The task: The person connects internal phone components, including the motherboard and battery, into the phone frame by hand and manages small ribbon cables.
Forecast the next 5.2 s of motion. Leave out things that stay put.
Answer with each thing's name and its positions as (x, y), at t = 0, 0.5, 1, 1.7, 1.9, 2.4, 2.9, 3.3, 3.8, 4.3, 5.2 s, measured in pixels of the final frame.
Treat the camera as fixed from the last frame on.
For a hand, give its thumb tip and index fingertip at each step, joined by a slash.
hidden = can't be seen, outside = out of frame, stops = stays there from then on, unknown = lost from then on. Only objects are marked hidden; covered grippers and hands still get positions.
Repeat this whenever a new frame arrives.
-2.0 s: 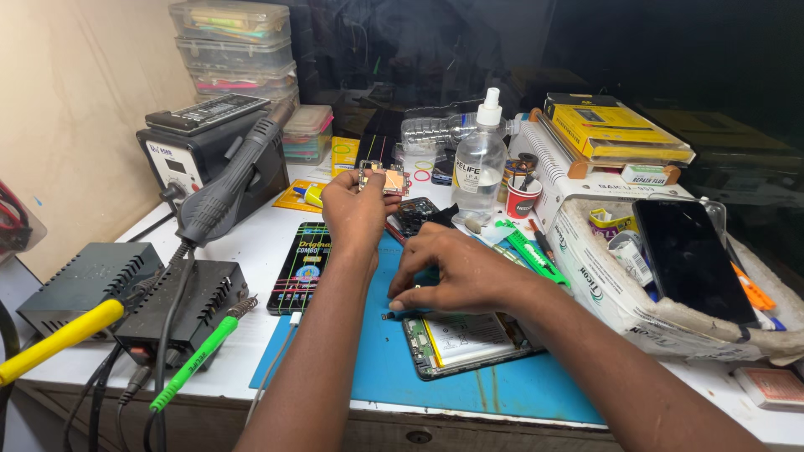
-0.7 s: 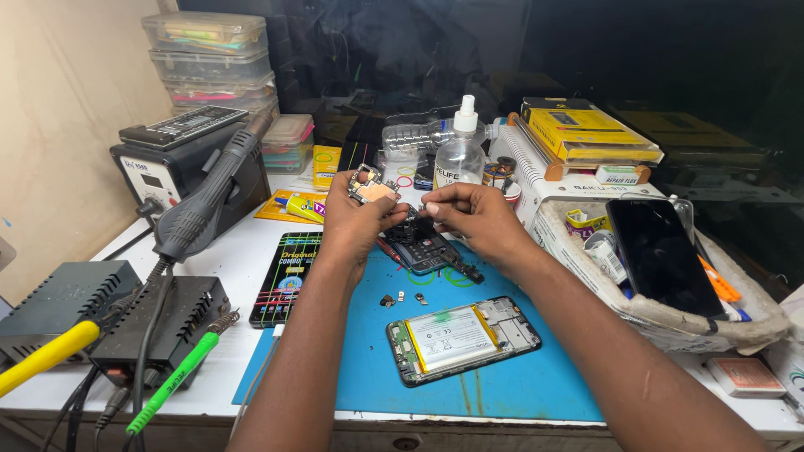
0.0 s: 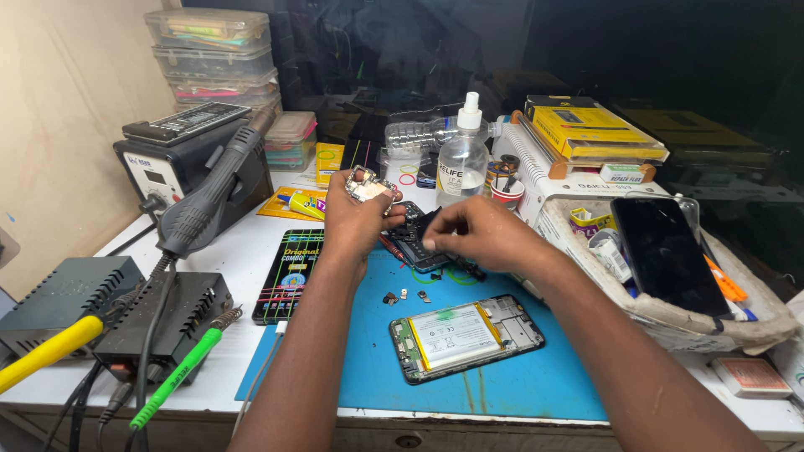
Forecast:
phone motherboard with copper shield: (369, 190) (366, 192) (387, 192) (413, 196) (413, 197) (412, 198) (409, 197) (411, 197) (414, 194) (412, 194) (389, 180)
small camera module: (427, 244) (427, 276) (437, 214) (436, 208) (436, 209) (436, 208) (433, 209) (433, 205) hidden hidden hidden
left hand: (388, 194)/(366, 175) (386, 195)/(361, 178) (410, 204)/(387, 175) (436, 217)/(422, 169) (436, 217)/(423, 177) (434, 218)/(420, 177) (436, 215)/(419, 172) (433, 217)/(423, 172) (437, 212)/(420, 171) (437, 207)/(419, 173) (416, 190)/(393, 165)
right hand: (431, 249)/(431, 246) (433, 285)/(446, 277) (444, 217)/(443, 203) (445, 208)/(449, 197) (443, 208)/(450, 198) (442, 209)/(448, 199) (439, 211)/(443, 199) (438, 207)/(437, 203) (444, 201)/(442, 196) (444, 201)/(445, 198) (442, 195)/(441, 196)

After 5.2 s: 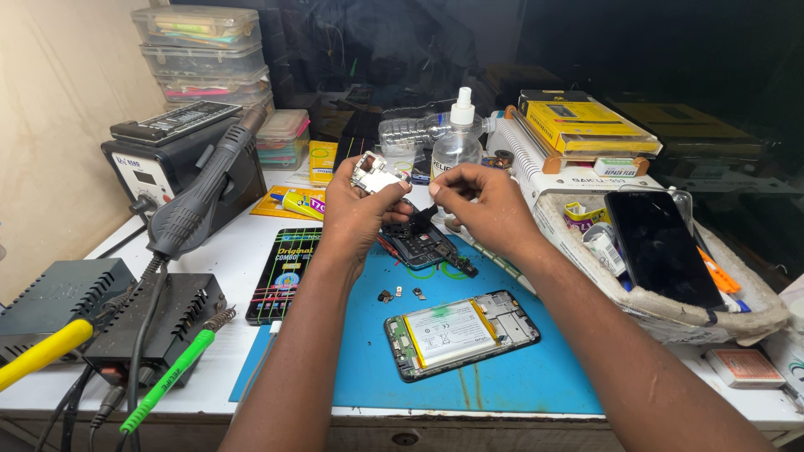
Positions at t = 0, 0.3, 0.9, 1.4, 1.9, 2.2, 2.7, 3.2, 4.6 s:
phone motherboard with copper shield: (379, 177) (360, 178) (349, 182) (361, 186) (400, 194) (414, 204) (420, 208) stops
small silver camera module with flex tab: (418, 294) (418, 294) (418, 294) (417, 294) (430, 202) (425, 194) stops
left hand: (407, 186)/(383, 161) (390, 182)/(364, 164) (377, 184)/(347, 166) (350, 160)/(352, 165) (401, 201)/(390, 177) (419, 205)/(412, 187) (428, 206)/(425, 202) (431, 205)/(427, 213) (430, 209)/(427, 205)
right hand: (433, 191)/(433, 192) (405, 241)/(403, 234) (406, 285)/(404, 277) (424, 301)/(418, 287) (431, 207)/(429, 190) (439, 199)/(436, 189) stops

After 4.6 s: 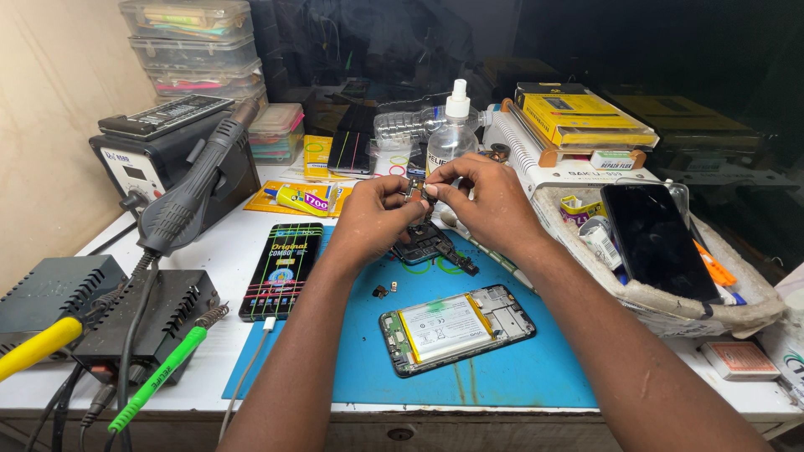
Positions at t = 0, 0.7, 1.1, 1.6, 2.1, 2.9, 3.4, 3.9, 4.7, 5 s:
phone motherboard with copper shield: (418, 201) (417, 201) (416, 198) (416, 195) (416, 192) (418, 192) (417, 190) (421, 190) (351, 173) (355, 173)
left hand: (426, 203)/(423, 200) (429, 199)/(422, 202) (424, 200)/(418, 210) (422, 195)/(421, 198) (423, 191)/(424, 190) (425, 192)/(427, 187) (426, 191)/(429, 191) (427, 191)/(427, 187) (341, 166)/(357, 173) (345, 166)/(360, 170)
right hand: (430, 192)/(434, 186) (431, 193)/(434, 189) (429, 194)/(431, 189) (430, 193)/(434, 187) (431, 183)/(431, 179) (432, 181)/(433, 179) (430, 181)/(433, 181) (434, 180)/(436, 181) (385, 290)/(368, 277) (389, 300)/(387, 292)

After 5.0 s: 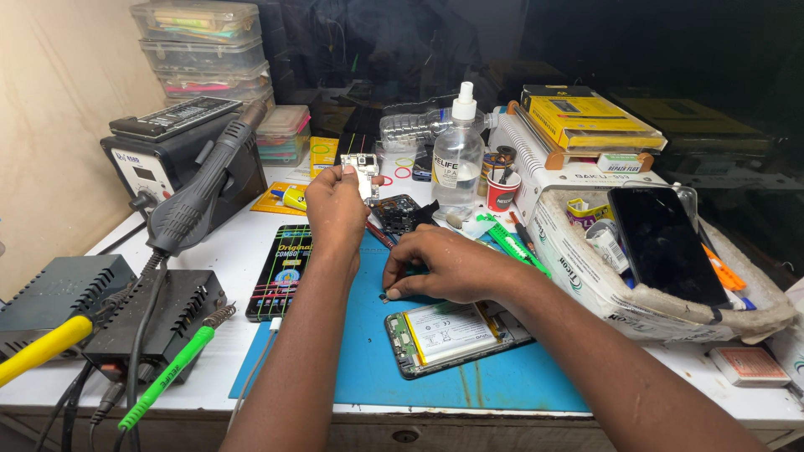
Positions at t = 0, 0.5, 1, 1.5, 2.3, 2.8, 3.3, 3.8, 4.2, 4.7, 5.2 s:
phone motherboard with copper shield: (361, 173) (385, 184) (413, 192) (419, 195) (424, 202) (433, 200) (436, 201) (431, 207) (431, 212) (428, 206) (431, 202)
black camera module with copper flex: (387, 295) (414, 195) (427, 184) (432, 183) (420, 193) (427, 183) (429, 183) (424, 186) hidden hidden hidden
left hand: (350, 167)/(366, 170) (376, 172)/(384, 170) (408, 190)/(403, 182) (418, 198)/(412, 175) (432, 209)/(436, 193) (430, 205)/(427, 183) (431, 199)/(432, 181) (414, 174)/(426, 182) (420, 183)/(424, 186) (412, 177)/(416, 179) (411, 179)/(415, 181)
right hand: (393, 300)/(392, 293) (417, 196)/(420, 185) (434, 189)/(428, 179) (440, 185)/(437, 167) (428, 198)/(429, 187) (435, 189)/(438, 176) (437, 188)/(439, 176) (430, 195)/(432, 183) (428, 199)/(429, 187) (427, 191)/(431, 173) (434, 183)/(429, 184)

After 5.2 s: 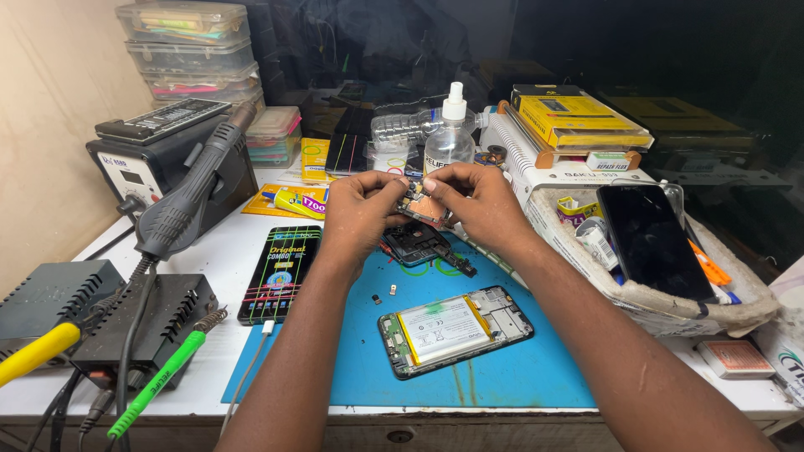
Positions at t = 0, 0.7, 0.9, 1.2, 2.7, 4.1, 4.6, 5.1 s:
phone motherboard with copper shield: (425, 205) (425, 210) (426, 210) (427, 210) (422, 213) (410, 186) (417, 183) (389, 182)
left hand: (405, 182)/(409, 184) (409, 183)/(411, 187) (408, 182)/(412, 189) (407, 183)/(411, 188) (407, 185)/(408, 191) (390, 173)/(392, 180) (408, 191)/(411, 186) (379, 187)/(375, 182)
right hand: (427, 186)/(422, 187) (421, 191)/(421, 195) (421, 188)/(420, 194) (423, 188)/(419, 195) (421, 192)/(416, 195) (427, 189)/(430, 173) (434, 187)/(434, 169) (388, 277)/(385, 270)

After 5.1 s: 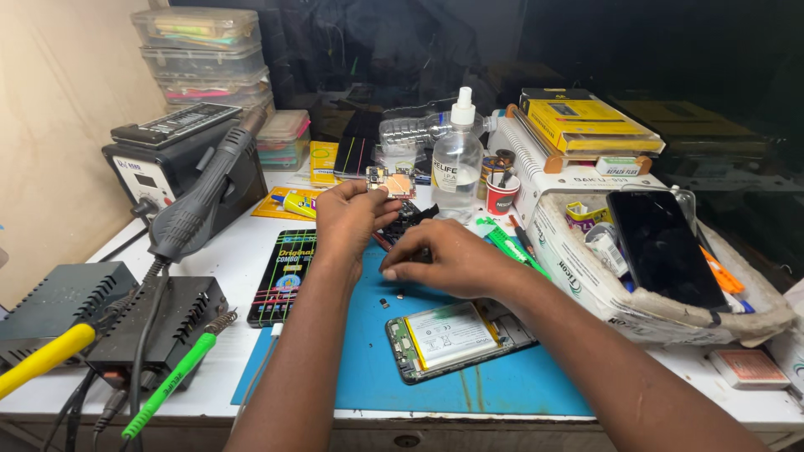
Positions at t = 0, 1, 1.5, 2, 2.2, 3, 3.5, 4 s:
phone motherboard with copper shield: (392, 185) (407, 208) (416, 218) (412, 203) (401, 183) (434, 176) stops
tiny black camera module: (383, 303) (417, 202) (423, 200) (430, 192) (428, 194) (423, 190) (425, 188) hidden
left hand: (382, 190)/(378, 184) (400, 198)/(398, 189) (415, 207)/(418, 196) (400, 194)/(399, 180) (388, 185)/(389, 179) (420, 196)/(413, 189) (421, 194)/(420, 190) (415, 189)/(415, 191)
right hand: (391, 281)/(388, 273) (426, 206)/(425, 200) (429, 205)/(431, 198) (431, 196)/(430, 194) (430, 197)/(425, 198) (430, 191)/(427, 190) (431, 187)/(430, 184) (439, 187)/(440, 176)

